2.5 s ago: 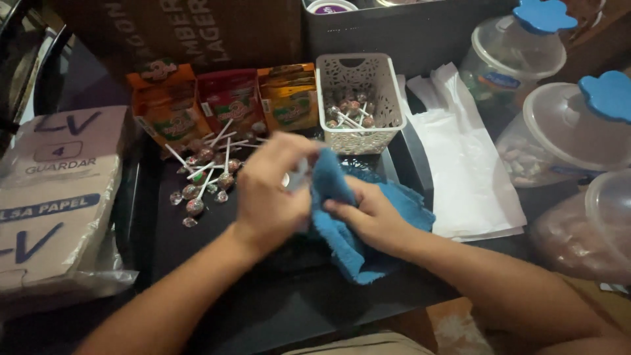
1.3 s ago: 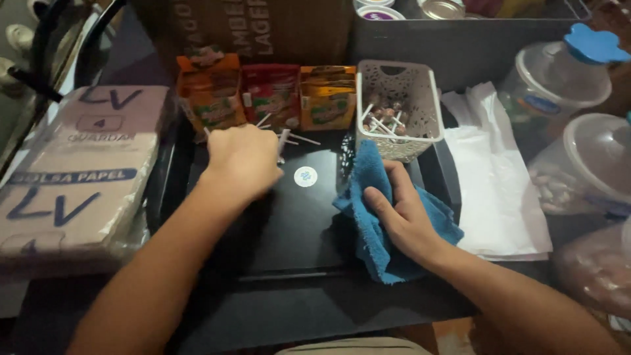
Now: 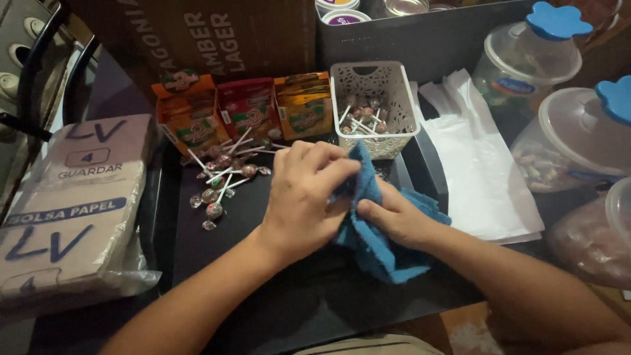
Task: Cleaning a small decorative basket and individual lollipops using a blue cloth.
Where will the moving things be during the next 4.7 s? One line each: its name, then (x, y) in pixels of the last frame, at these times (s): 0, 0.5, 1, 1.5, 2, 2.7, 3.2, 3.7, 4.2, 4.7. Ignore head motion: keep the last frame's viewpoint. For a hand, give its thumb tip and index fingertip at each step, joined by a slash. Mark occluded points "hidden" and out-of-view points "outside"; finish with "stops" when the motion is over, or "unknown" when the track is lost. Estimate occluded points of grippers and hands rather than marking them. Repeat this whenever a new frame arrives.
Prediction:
blue cloth: (383, 225) (372, 215) (380, 219) (376, 214) (377, 206) (386, 218) (389, 210) (385, 222) (376, 218) (373, 214)
wrapped lollipop: (340, 195) (333, 160) (383, 97) hidden hidden hidden hidden hidden hidden hidden
wrapped lollipop: hidden hidden hidden (257, 167) (325, 189) (340, 184) (333, 187) (386, 108) hidden hidden
left hand: (349, 197)/(358, 168) (330, 155)/(343, 142) (359, 79)/(388, 58) (242, 156)/(244, 153) (317, 191)/(315, 190) (332, 187)/(349, 169) (329, 199)/(343, 181) (366, 104)/(375, 105) (236, 134)/(247, 127) (248, 138)/(245, 140)
right hand: (362, 195)/(348, 183) (339, 201)/(343, 214) (332, 221)/(346, 224) (340, 195)/(338, 179) (345, 191)/(340, 154) (340, 206)/(342, 201) (343, 208)/(337, 211) (344, 216)/(346, 223) (334, 219)/(331, 221) (334, 206)/(331, 191)

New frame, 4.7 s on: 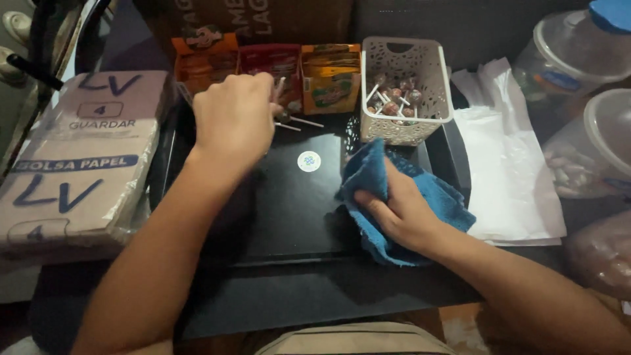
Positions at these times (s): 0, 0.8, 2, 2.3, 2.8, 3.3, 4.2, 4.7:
blue cloth: (396, 202) (412, 193) (407, 211) (393, 205) (403, 189) (408, 187) (399, 203) (394, 198)
wrapped lollipop: (277, 97) (376, 158) hidden hidden hidden hidden hidden hidden
wrapped lollipop: hidden hidden hidden (272, 120) (345, 159) (373, 170) (415, 71) hidden
left hand: (271, 108)/(268, 110) (401, 165)/(374, 148) (365, 57)/(361, 35) (268, 111)/(267, 116) (344, 138)/(347, 134) (377, 178)/(379, 181) (408, 68)/(423, 57) (251, 120)/(247, 114)
right hand: (357, 189)/(354, 174) (396, 187)/(394, 183) (356, 213)/(364, 204) (366, 186)/(363, 167) (400, 169)/(402, 139) (383, 172)/(379, 163) (361, 191)/(363, 205) (366, 177)/(362, 150)

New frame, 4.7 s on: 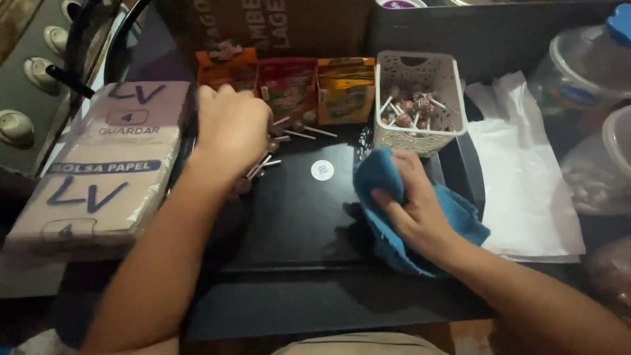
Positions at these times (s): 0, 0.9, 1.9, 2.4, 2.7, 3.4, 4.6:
blue cloth: (404, 212) (422, 213) (407, 222) (402, 218) (402, 213) (409, 205) (407, 228)
wrapped lollipop: (268, 128) (381, 174) hidden hidden hidden hidden hidden
wrapped lollipop: hidden hidden hidden hidden (259, 126) (335, 150) hidden
left hand: (266, 130)/(263, 125) (385, 209)/(400, 188) (387, 93)/(381, 56) (392, 86)/(370, 88) (257, 118)/(254, 123) (331, 136)/(334, 130) (381, 171)/(376, 190)
right hand: (377, 190)/(373, 163) (383, 203)/(392, 141) (368, 205)/(382, 224) (368, 206)/(374, 220) (381, 186)/(374, 157) (397, 175)/(397, 136) (388, 211)/(370, 216)

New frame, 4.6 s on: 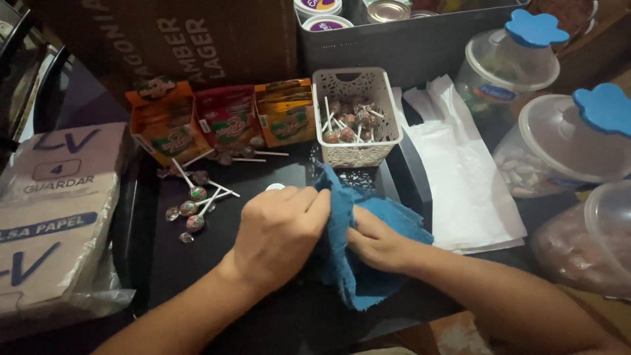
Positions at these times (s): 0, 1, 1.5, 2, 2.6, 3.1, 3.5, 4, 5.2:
blue cloth: (360, 239) (356, 239) (356, 242) (358, 239) (360, 232) (351, 228) (355, 224) (365, 225) (369, 231)
wrapped lollipop: hidden hidden hidden hidden hidden (204, 158) (212, 158) (322, 172) hidden
left hand: (317, 192)/(316, 211) (364, 116)/(386, 123) (373, 110)/(377, 115) (368, 120)/(376, 122) (347, 97)/(349, 95) (199, 188)/(198, 183) (221, 191)/(213, 148) (331, 183)/(330, 174) (320, 113)/(325, 96)
right hand: (339, 225)/(324, 233) (323, 227)/(314, 227) (324, 228)/(312, 226) (322, 227)/(320, 227) (326, 225)/(323, 214) (329, 201)/(324, 210) (339, 190)/(326, 196) (336, 211)/(331, 165) (334, 208)/(348, 221)

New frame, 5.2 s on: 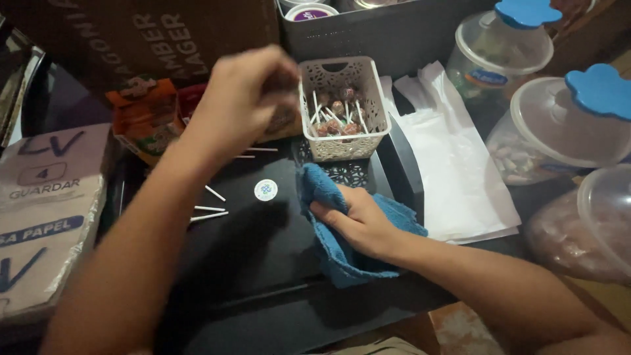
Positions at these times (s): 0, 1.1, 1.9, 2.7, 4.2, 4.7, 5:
blue cloth: (353, 227) (332, 227) (339, 225) (354, 225) (340, 225) (342, 221) (344, 219)
wrapped lollipop: hidden (218, 159) (286, 185) (301, 186) hidden hidden hidden
wrapped lollipop: (238, 147) (238, 147) (238, 147) (238, 147) (248, 166) (264, 169) (276, 171)
left hand: (298, 108)/(301, 90) (209, 160)/(204, 160) (308, 205)/(302, 205) (305, 196)/(309, 165) (241, 166)/(235, 166) (295, 214)/(295, 216) (311, 216)/(304, 217)
right hand: (316, 205)/(331, 217) (316, 196)/(307, 193) (311, 221)/(299, 172) (317, 207)/(317, 220) (323, 197)/(307, 186) (312, 220)/(301, 176) (317, 218)/(325, 151)

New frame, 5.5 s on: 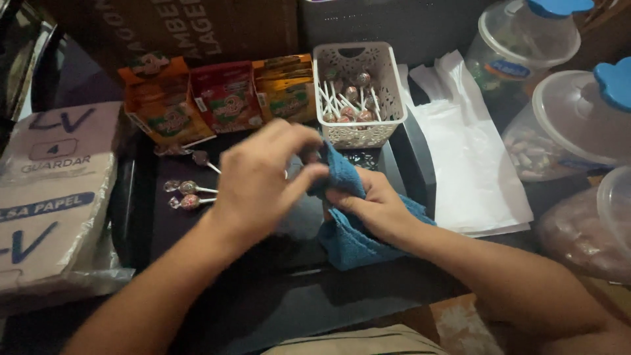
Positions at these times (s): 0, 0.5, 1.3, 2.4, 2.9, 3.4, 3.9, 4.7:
blue cloth: (360, 215) (362, 215) (350, 202) (349, 211) (356, 215) (357, 212) (345, 194) (354, 209)
wrapped lollipop: (314, 163) (354, 81) hidden hidden hidden hidden hidden hidden
wrapped lollipop: (200, 158) (200, 158) (216, 173) hidden (374, 54) hidden hidden hidden
wrapped lollipop: (175, 150) (175, 150) (175, 150) (175, 150) (175, 150) (189, 149) (203, 148) (343, 185)
left hand: (324, 163)/(320, 139) (357, 76)/(347, 39) (199, 162)/(207, 155) (312, 197)/(305, 175) (355, 62)/(370, 52) (304, 90)/(307, 71) (181, 143)/(187, 135) (345, 199)/(350, 199)
right hand: (327, 202)/(322, 199) (323, 204)/(327, 206) (343, 174)/(336, 156) (328, 209)/(319, 179) (320, 208)/(321, 208) (327, 198)/(318, 173) (339, 170)/(331, 148) (359, 204)/(347, 151)

